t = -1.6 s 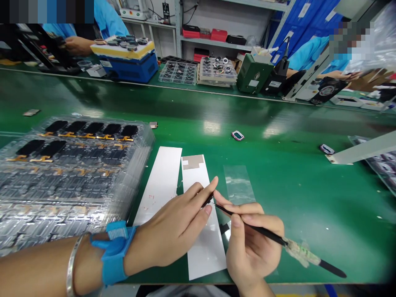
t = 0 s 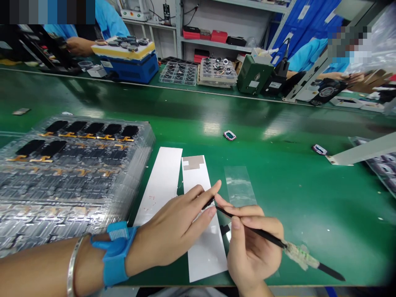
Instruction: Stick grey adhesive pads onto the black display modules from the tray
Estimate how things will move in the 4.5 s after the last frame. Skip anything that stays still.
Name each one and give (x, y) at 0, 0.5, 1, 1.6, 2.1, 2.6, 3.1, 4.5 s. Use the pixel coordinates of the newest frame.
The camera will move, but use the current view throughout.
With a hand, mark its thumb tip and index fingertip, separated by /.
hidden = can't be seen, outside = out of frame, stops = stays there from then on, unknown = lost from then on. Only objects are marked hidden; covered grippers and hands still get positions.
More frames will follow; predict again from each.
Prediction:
black tweezers with taped grip: (278, 243) (277, 245) (274, 192) (202, 125) (220, 135) (232, 211) (234, 229) (218, 223)
black display module: (209, 203) (208, 204) (194, 197) (187, 130) (194, 134) stops
black display module: (53, 148) (53, 148) (53, 148) hidden hidden (187, 180) (192, 199) (191, 190)
left hand: (213, 206)/(224, 183) (209, 206)/(223, 183) (209, 186)/(209, 193) (104, 124)/(104, 127) (69, 143)/(54, 144) (186, 179)/(186, 176) (199, 203)/(199, 207) (196, 192)/(197, 195)
right hand: (238, 217)/(245, 221) (234, 218)/(241, 225) (242, 192)/(233, 195) (191, 132)/(195, 135) (214, 137)/(217, 139) (209, 197)/(210, 187) (208, 201)/(214, 195) (208, 197)/(202, 196)

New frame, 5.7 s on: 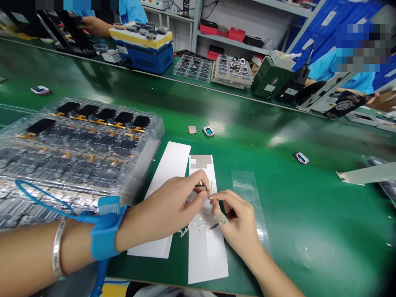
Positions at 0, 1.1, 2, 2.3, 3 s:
black tweezers with taped grip: (223, 219) (243, 204) (246, 208) (246, 221) (247, 227)
black display module: (200, 190) (208, 203) stops
left hand: (206, 193)/(209, 197) (215, 208)/(213, 207) (214, 205)/(213, 204) (216, 202)/(212, 208) (217, 205)/(212, 207)
right hand: (213, 203)/(207, 205) (215, 199)/(215, 201) (215, 198)/(215, 208) (215, 200)/(216, 210) (215, 202)/(219, 215)

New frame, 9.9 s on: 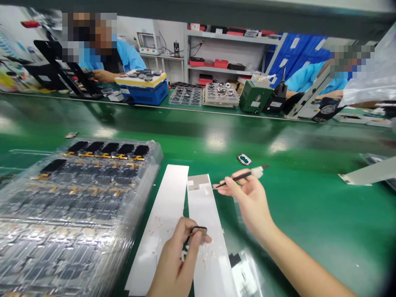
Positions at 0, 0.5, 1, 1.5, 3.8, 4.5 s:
black tweezers with taped grip: (241, 177) (255, 244) (252, 244) (252, 245) hidden (273, 244)
black display module: (199, 234) (199, 242) (199, 244) (199, 244) hidden hidden
small grey adhesive pad: (214, 187) (208, 241) (206, 241) (205, 241) hidden hidden
right hand: (225, 178)/(234, 178) (232, 236)/(241, 240) (229, 238)/(238, 242) (229, 238)/(238, 241) unknown

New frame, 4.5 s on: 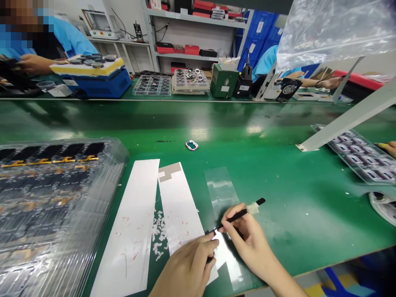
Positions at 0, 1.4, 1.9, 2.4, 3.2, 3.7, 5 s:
black tweezers with taped grip: (240, 214) (262, 271) (247, 268) (237, 257) (236, 255) (235, 254) (242, 249)
black display module: hidden (183, 249) (183, 232) (179, 228) stops
left hand: (208, 256)/(220, 247) (193, 240)/(204, 231) (186, 234)/(192, 201) (182, 233)/(189, 201) stops
right hand: (226, 220)/(228, 221) (224, 259)/(233, 264) (214, 248)/(222, 255) (209, 240)/(216, 248) (207, 239)/(213, 244) (205, 239)/(213, 246) (209, 235)/(215, 240)

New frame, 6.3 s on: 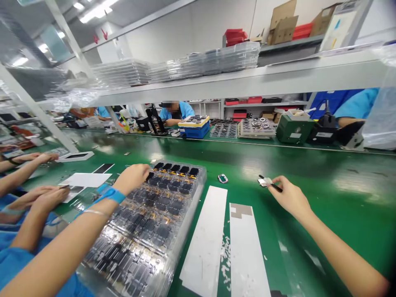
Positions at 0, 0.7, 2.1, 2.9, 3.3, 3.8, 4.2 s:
black tweezers with taped grip: (272, 185) (291, 249) (251, 278) (250, 279) (250, 280) (263, 267) (254, 272)
black display module: (263, 181) (239, 179) stops
black display module: (149, 176) (208, 200) (231, 240) (232, 243) (233, 245) (231, 238) (231, 236)
left hand: (159, 177)/(158, 172) (208, 201)/(203, 200) (239, 250)/(238, 258) (238, 252)/(235, 260) (236, 253)/(238, 263) (235, 246)/(234, 252) (234, 243)/(237, 250)
right hand: (269, 186)/(272, 185) (269, 240)/(268, 234) (245, 257)/(239, 249) (246, 263)/(240, 258) (244, 262)/(240, 264) (250, 256)/(245, 257) (248, 252)/(239, 244)

